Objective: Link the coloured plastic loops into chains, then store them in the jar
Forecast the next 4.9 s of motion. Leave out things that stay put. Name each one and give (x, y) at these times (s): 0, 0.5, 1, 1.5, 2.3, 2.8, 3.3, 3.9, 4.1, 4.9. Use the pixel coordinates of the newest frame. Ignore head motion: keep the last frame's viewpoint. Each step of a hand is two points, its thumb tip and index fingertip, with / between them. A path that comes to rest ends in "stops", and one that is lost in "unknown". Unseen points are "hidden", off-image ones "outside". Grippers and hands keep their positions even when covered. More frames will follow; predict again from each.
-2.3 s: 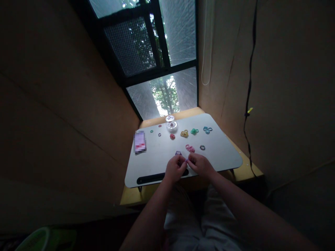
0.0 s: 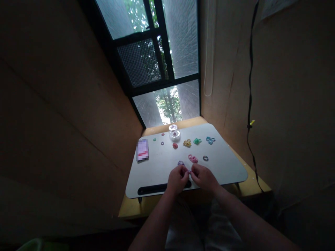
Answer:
purple plastic loop chain: (189, 172) (177, 167) (185, 170) (189, 170) (189, 173) (188, 173) (189, 174) (186, 170) (185, 169) (183, 166)
left hand: (188, 172)/(187, 174) (176, 162)/(176, 167) (185, 169)/(183, 171) (187, 171)/(186, 172) (187, 173)/(186, 174) (184, 174)/(189, 173) (188, 175)/(190, 173) (186, 170)/(186, 173) (186, 168)/(186, 172) (182, 164)/(183, 163)
right hand: (192, 173)/(194, 175) (192, 173)/(194, 175) (191, 173)/(188, 171) (191, 173)/(191, 175) stops

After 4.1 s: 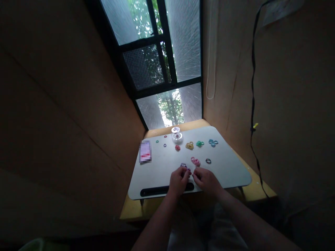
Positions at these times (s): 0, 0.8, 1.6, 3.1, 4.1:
small purple plastic loop: (165, 145) (165, 145) (165, 145) (190, 174) (189, 172)
left hand: (189, 171)/(189, 175) (185, 166)/(185, 165) (178, 161)/(177, 159) (186, 173)/(187, 174) (188, 176)/(188, 177)
right hand: (194, 175)/(197, 180) (195, 175)/(195, 178) (195, 174)/(196, 178) (193, 176)/(190, 173) (192, 174)/(191, 176)

